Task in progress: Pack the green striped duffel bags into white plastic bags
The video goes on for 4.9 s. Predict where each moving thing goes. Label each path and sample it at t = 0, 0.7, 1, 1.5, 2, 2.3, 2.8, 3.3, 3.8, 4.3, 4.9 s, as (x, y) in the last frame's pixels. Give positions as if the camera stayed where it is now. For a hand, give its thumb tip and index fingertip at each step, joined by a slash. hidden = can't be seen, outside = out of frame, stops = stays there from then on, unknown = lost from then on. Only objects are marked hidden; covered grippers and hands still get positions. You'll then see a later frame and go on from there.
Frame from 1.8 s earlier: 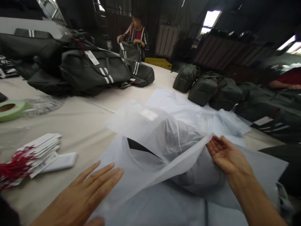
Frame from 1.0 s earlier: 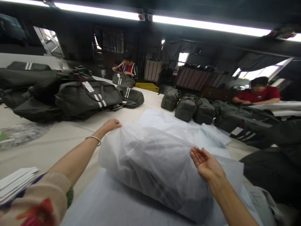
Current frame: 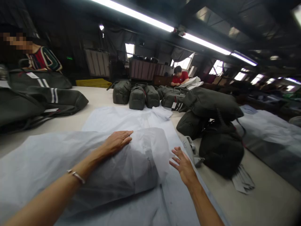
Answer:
translucent white wrapping sheet: (89, 168) (122, 160) (128, 159) (129, 157) (125, 158) (123, 158) (125, 158) (115, 161) (100, 165) (101, 167) (116, 162)
left hand: (131, 138)/(133, 132) (127, 140)/(130, 133) (127, 142)/(127, 135) (127, 143)/(125, 136) (126, 143)/(123, 136) (126, 142)/(123, 136) (128, 141)/(125, 134) (132, 141)/(131, 135) (133, 137)/(134, 133) (135, 135)/(133, 137) (136, 135)/(131, 138)
right hand: (178, 149)/(173, 148) (176, 155)/(166, 157) (169, 148)/(160, 152) (165, 167)/(158, 165) (161, 174)/(159, 168) (154, 171)/(155, 170) (165, 176)/(168, 179) (174, 170)/(175, 164) (164, 138)/(163, 143) (160, 159)/(162, 145) (173, 154)/(170, 159)

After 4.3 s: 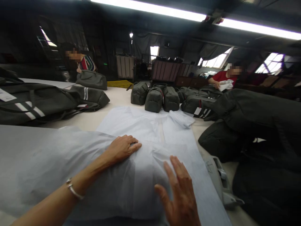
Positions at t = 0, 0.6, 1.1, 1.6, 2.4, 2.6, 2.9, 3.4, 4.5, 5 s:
translucent white wrapping sheet: (96, 175) (111, 174) (121, 174) (128, 169) (101, 170) (90, 172) (92, 170) (92, 168) (57, 179) (57, 176)
left hand: (140, 144)/(138, 145) (141, 143)/(137, 145) (140, 143)/(136, 145) (139, 141)/(135, 142) (139, 143)/(138, 145) (138, 143)/(138, 144) (138, 142)/(139, 143) (136, 143)/(137, 140) outside/(24, 158) (24, 163)/(41, 159)
right hand: (165, 189)/(171, 171) (188, 184)/(182, 188) (203, 187)/(201, 183) (232, 189)/(231, 190) unknown

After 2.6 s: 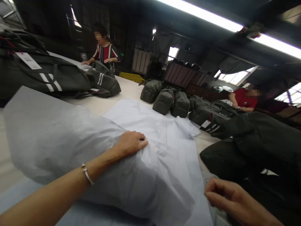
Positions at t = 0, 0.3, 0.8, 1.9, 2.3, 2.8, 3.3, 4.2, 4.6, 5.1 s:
translucent white wrapping sheet: (96, 157) (98, 155) (98, 153) (67, 156) (67, 152) (75, 153) (95, 162) (20, 171) (52, 170) (59, 163)
left hand: (146, 141)/(145, 142) (146, 141)/(145, 142) (144, 140)/(144, 138) (6, 113)/(41, 127) (41, 132)/(54, 132) (76, 141)/(87, 130) (96, 131)/(98, 131) outside (38, 147)/(39, 151) (76, 128)/(78, 131)
right hand: (197, 193)/(203, 201) (148, 153)/(151, 149) (147, 148)/(142, 144) (77, 122)/(87, 124) (93, 118)/(99, 122) (98, 119)/(102, 122) (114, 137)/(126, 129) (61, 158)/(67, 142) (39, 197)/(45, 196) (42, 187)/(55, 183)

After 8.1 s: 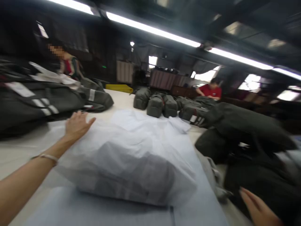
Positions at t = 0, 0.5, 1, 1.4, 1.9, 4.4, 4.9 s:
translucent white wrapping sheet: (125, 162) (106, 159) (81, 156) (81, 155) (110, 160) (124, 162) (102, 157)

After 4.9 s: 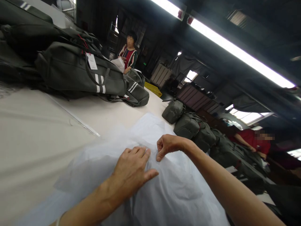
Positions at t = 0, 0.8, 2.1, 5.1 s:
translucent white wrapping sheet: (141, 185) (131, 177) (127, 167) hidden
right hand: (159, 163)/(161, 154) (170, 150)/(171, 149) (160, 149)/(164, 149) unknown

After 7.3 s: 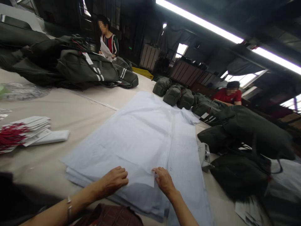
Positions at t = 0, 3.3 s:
translucent white wrapping sheet: (129, 141) (135, 135)
left hand: (123, 185)/(121, 189) (145, 154)/(148, 147)
right hand: (159, 177)/(152, 173) (182, 161)/(186, 165)

